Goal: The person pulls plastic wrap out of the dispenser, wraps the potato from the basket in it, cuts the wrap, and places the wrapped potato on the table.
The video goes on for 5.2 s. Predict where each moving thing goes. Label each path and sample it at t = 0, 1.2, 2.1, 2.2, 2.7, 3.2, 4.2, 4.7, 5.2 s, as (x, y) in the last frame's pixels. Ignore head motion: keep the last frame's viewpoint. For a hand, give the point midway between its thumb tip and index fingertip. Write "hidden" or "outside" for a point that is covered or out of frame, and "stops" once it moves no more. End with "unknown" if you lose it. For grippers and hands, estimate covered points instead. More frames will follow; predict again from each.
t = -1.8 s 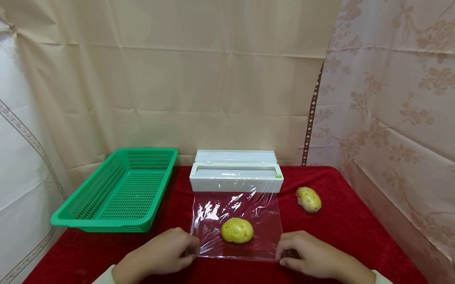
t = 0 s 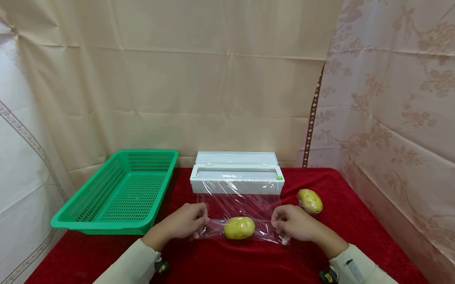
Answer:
yellow potato: (240, 228) (239, 227) (240, 232) (240, 232) (240, 233) (240, 233) (241, 225) (241, 221) (240, 216)
clear plastic wrap sheet: (239, 215) (239, 214) (240, 216) (240, 216) (239, 216) (239, 212) (239, 208) (239, 206) (240, 204)
left hand: (208, 221) (213, 226) (213, 239) (213, 240) (222, 234) (236, 236) (237, 223) (238, 222) (235, 213)
right hand: (275, 225) (271, 231) (270, 241) (270, 240) (266, 231) (249, 242) (248, 226) (247, 223) (247, 216)

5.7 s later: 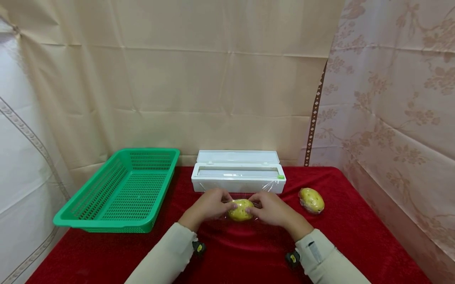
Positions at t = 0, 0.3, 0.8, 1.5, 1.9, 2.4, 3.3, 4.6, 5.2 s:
clear plastic wrap sheet: (240, 201) (241, 201) (241, 201) (246, 203) (252, 205) (264, 204) stops
left hand: (235, 208) (234, 206) (233, 201) (233, 204) (236, 198) (265, 176) (282, 177) (277, 177) (275, 176)
right hand: (248, 207) (248, 204) (248, 203) (253, 197) (282, 177) stops

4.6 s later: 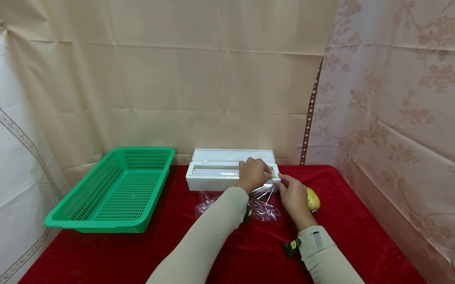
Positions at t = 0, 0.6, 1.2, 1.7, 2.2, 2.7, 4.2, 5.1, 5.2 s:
green cutter slider: (273, 176) (271, 176) (262, 176) (250, 176) (239, 175) (235, 175) (205, 174) (194, 174) (191, 174)
left hand: (272, 176) (271, 175) (263, 176) (250, 175) (239, 175) (235, 175) (204, 174) (193, 174) (191, 174)

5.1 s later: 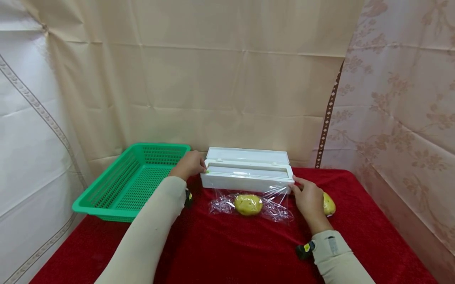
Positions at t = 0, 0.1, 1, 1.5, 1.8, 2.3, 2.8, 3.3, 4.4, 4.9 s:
yellow potato: (248, 205) (248, 205) (248, 205) (248, 205) (248, 205) (248, 205) (248, 205) (250, 204) (251, 209) (248, 220)
clear plastic wrap sheet: (250, 203) (250, 203) (249, 200) (247, 199) (245, 202) (247, 206) (248, 203) (248, 204) (250, 216) (246, 226)
left hand: (206, 171) (205, 171) (213, 176) (212, 180) (208, 189) (206, 202) (210, 202) (244, 206) (243, 216) (238, 220)
right hand: (292, 179) (293, 179) (292, 180) (291, 183) (294, 193) (291, 215) (292, 210) (264, 191) (257, 205) (256, 215)

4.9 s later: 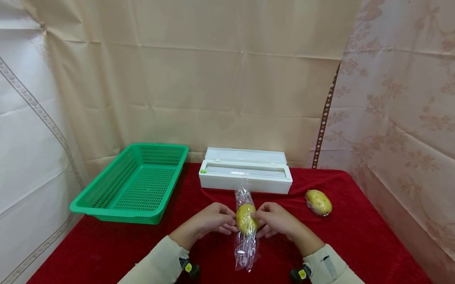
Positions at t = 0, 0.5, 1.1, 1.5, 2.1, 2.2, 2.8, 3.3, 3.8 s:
clear plastic wrap sheet: (246, 225) (246, 225) (246, 226) (246, 226) (246, 216) stops
left hand: (236, 220) (234, 226) (241, 230) (241, 231) (247, 228) (247, 227) (245, 220) (245, 221) (247, 223)
right hand: (254, 215) (255, 215) (255, 220) (253, 227) (249, 224) (250, 223) (253, 219) (254, 215) (252, 213)

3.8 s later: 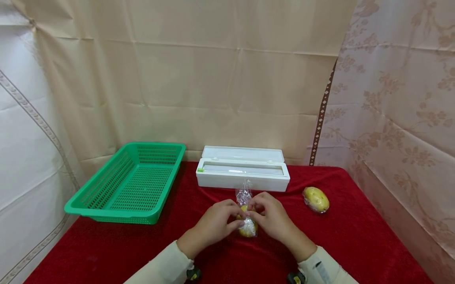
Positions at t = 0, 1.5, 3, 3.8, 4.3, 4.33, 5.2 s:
clear plastic wrap sheet: (246, 215) (246, 216) (246, 226) (244, 223) stops
right hand: (250, 212) (252, 219) (247, 226) (243, 225) (245, 221) (245, 220) (247, 213)

